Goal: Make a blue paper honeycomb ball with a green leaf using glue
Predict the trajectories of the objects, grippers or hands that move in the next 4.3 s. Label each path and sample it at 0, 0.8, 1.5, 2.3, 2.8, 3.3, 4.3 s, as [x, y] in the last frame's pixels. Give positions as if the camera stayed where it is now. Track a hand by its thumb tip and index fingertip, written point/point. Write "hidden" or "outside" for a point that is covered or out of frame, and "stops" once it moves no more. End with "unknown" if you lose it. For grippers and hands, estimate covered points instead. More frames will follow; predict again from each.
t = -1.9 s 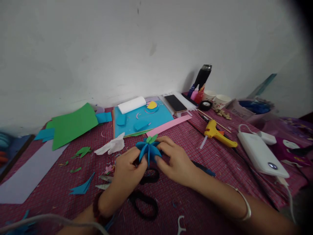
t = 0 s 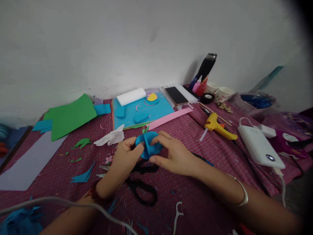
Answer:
blue paper honeycomb ball with green leaf: [148, 144] [154, 140] [153, 138] [154, 138] [154, 139] [155, 140] [156, 142]
left hand: [145, 144]/[143, 152] [157, 159]/[145, 157] [151, 154]/[142, 155] [150, 146]/[147, 152] [152, 151]/[150, 149] [148, 147]/[148, 149] [160, 165]/[153, 157]
right hand: [151, 157]/[152, 149] [155, 144]/[157, 149] [155, 143]/[160, 148] [159, 141]/[157, 143] [158, 142]/[156, 144] [157, 144]/[161, 149] [157, 150]/[153, 146]

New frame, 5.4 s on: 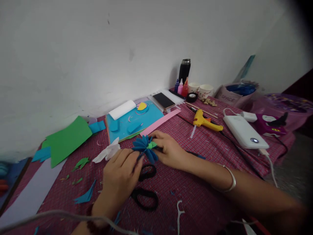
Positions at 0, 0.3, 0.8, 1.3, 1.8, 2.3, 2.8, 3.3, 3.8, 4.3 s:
left hand: [139, 157]/[141, 156] [137, 156]/[141, 160] [138, 155]/[142, 154] [136, 153]/[140, 156] [138, 157]/[141, 156] [147, 165]/[144, 169] [134, 156]/[138, 157] [140, 161]/[139, 161] [125, 150]/[121, 143] [132, 148]/[132, 146]
right hand: [150, 150]/[147, 152] [149, 154]/[146, 156] [151, 149]/[148, 151] [150, 150]/[146, 152] [149, 152]/[148, 155] [149, 150]/[146, 152] [148, 153]/[146, 155] [149, 153]/[149, 158] [150, 148]/[152, 153] [152, 147]/[155, 152]

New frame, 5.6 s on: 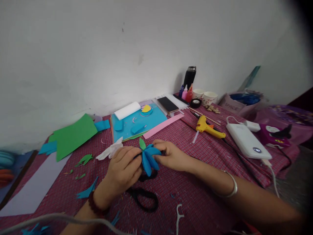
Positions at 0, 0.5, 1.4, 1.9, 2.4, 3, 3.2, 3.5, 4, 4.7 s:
blue paper honeycomb ball with green leaf: [149, 156] [146, 155] [146, 156] [150, 158] [149, 152] [148, 152] [148, 152] [149, 148] stops
left hand: [139, 161]/[145, 160] [135, 156]/[135, 144] [138, 152]/[137, 154] [144, 164]/[147, 167] [140, 159]/[147, 161] [135, 153]/[136, 153] [137, 152]/[138, 156] [141, 153]/[140, 159] [140, 153]/[136, 159] [146, 155]/[142, 158]
right hand: [151, 157]/[156, 163] [153, 156]/[154, 161] [152, 156]/[152, 159] [152, 158]/[155, 162] [154, 151]/[156, 155] stops

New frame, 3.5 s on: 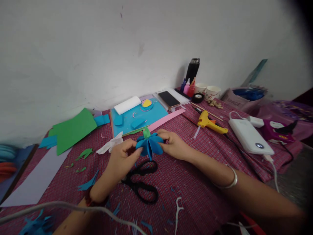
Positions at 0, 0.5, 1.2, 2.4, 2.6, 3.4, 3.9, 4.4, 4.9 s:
blue paper honeycomb ball with green leaf: [149, 143] [149, 143] [149, 143] [148, 146] [149, 146] [142, 146] stops
left hand: [141, 148]/[140, 153] [140, 148]/[136, 153] [146, 149]/[142, 152] [137, 147]/[140, 150] [142, 149]/[143, 150] [137, 149]/[136, 153] [139, 152]/[137, 156] [139, 151]/[138, 152] [135, 156]/[132, 154]
right hand: [155, 145]/[157, 150] [155, 144]/[158, 149] [154, 146]/[158, 152] [153, 149]/[154, 154] [154, 148]/[154, 153] [154, 149]/[153, 150] [153, 148]/[152, 142] [154, 147]/[153, 146] [153, 149]/[155, 149]

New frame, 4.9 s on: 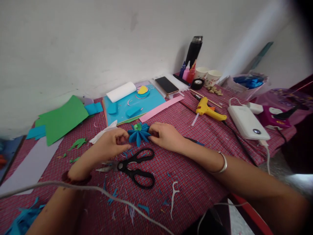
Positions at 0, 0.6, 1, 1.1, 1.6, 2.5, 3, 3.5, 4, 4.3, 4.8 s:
blue paper honeycomb ball with green leaf: [139, 134] [140, 133] [140, 133] [140, 133] [140, 133] [140, 133] [141, 132] [140, 132] [142, 135] [142, 140] [145, 142]
left hand: [130, 144]/[127, 143] [118, 133]/[119, 132] [130, 134]/[131, 134] [130, 137]/[132, 137] [133, 162]/[136, 157] [99, 159]/[100, 175] [143, 144]/[137, 148] [137, 137]/[139, 140] [139, 138]/[141, 137] [139, 141]/[141, 142] [140, 143]/[143, 145]
right hand: [149, 137]/[151, 137] [154, 130]/[159, 131] [154, 125]/[160, 131] [153, 128]/[157, 132] [144, 161]/[134, 166] [157, 118]/[165, 130] [155, 128]/[153, 129] [149, 134]/[148, 134] [147, 136]/[147, 138] [147, 139]/[148, 142] [149, 140]/[151, 144]

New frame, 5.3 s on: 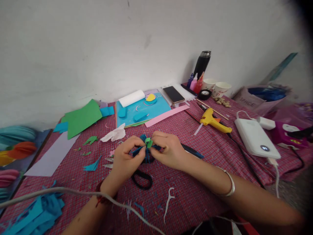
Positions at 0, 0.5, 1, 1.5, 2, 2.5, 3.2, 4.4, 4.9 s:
blue paper honeycomb ball with green leaf: [147, 148] [147, 143] [148, 143] [142, 151] [134, 157] [132, 157] [135, 172] [135, 165] [135, 165]
left hand: [144, 147]/[146, 151] [140, 142]/[141, 137] [143, 144]/[147, 142] [140, 151]/[141, 156] [128, 157]/[130, 161] [125, 160]/[127, 165] [133, 170]/[136, 178] [131, 164]/[134, 167] [135, 166]/[136, 174]
right hand: [152, 146]/[155, 153] [151, 142]/[152, 145] [152, 141]/[154, 144] [146, 152]/[147, 154] [146, 155]/[147, 155] [144, 159]/[143, 158] [140, 168]/[142, 172] [144, 160]/[142, 164] [140, 165]/[143, 169]

